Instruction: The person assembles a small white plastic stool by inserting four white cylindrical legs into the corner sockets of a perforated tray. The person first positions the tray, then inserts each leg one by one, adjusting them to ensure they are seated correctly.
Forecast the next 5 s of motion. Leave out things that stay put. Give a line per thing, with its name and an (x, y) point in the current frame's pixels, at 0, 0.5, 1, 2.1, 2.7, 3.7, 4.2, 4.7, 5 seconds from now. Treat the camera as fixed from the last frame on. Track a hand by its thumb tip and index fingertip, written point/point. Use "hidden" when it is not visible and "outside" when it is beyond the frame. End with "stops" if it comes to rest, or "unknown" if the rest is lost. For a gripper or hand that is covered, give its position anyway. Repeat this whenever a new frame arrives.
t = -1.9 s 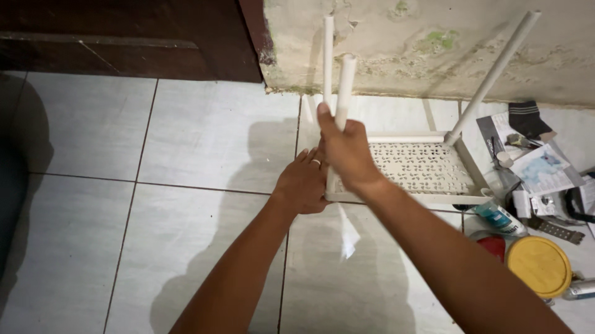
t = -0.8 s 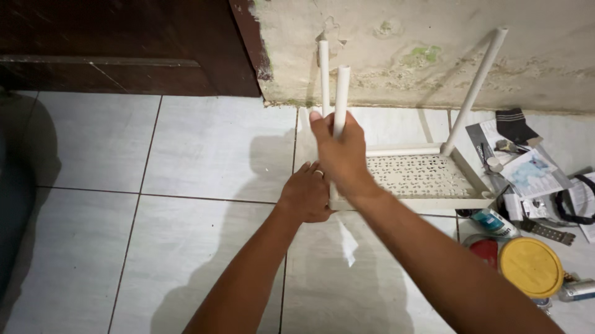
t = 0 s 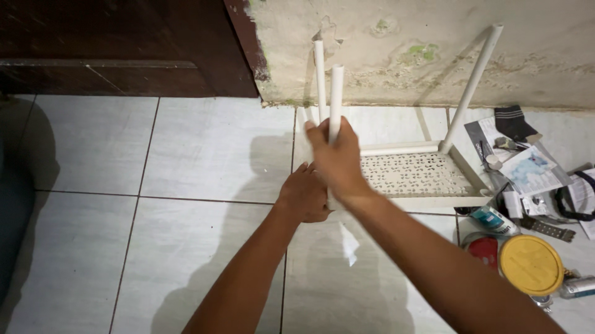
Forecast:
left hand: (328, 205)/(328, 173) (328, 206)/(330, 179) (325, 210)/(323, 173) (329, 211)/(325, 174) (328, 210)/(325, 180) (327, 210)/(326, 172) (324, 209)/(321, 187) (322, 209)/(319, 187) (323, 209)/(323, 172)
right hand: (312, 119)/(318, 137) (307, 124)/(321, 143) (316, 123)/(326, 147) (322, 109)/(332, 144) (313, 124)/(329, 150) (317, 119)/(333, 146) (317, 124)/(322, 155) (311, 121)/(318, 145) (309, 115)/(326, 140)

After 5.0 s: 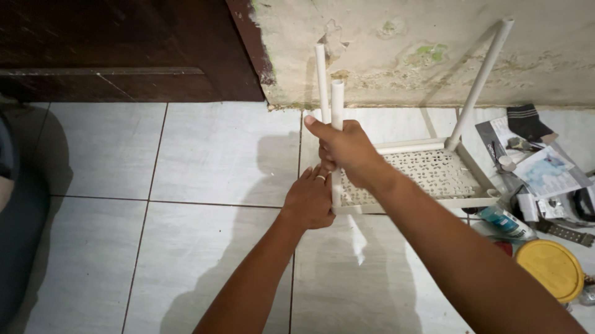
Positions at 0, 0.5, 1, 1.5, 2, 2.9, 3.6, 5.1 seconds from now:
left hand: (328, 208)/(327, 171) (329, 208)/(327, 171) (329, 207)/(326, 170) (326, 207)/(324, 186) (327, 208)/(327, 188) (326, 205)/(326, 175) (325, 203)/(326, 187) (323, 201)/(321, 177)
right hand: (311, 115)/(330, 140) (313, 108)/(331, 138) (313, 109)/(328, 141) (302, 132)/(321, 150) (308, 127)/(321, 143) (302, 121)/(313, 140) (310, 122)/(321, 134) (306, 115)/(316, 140)

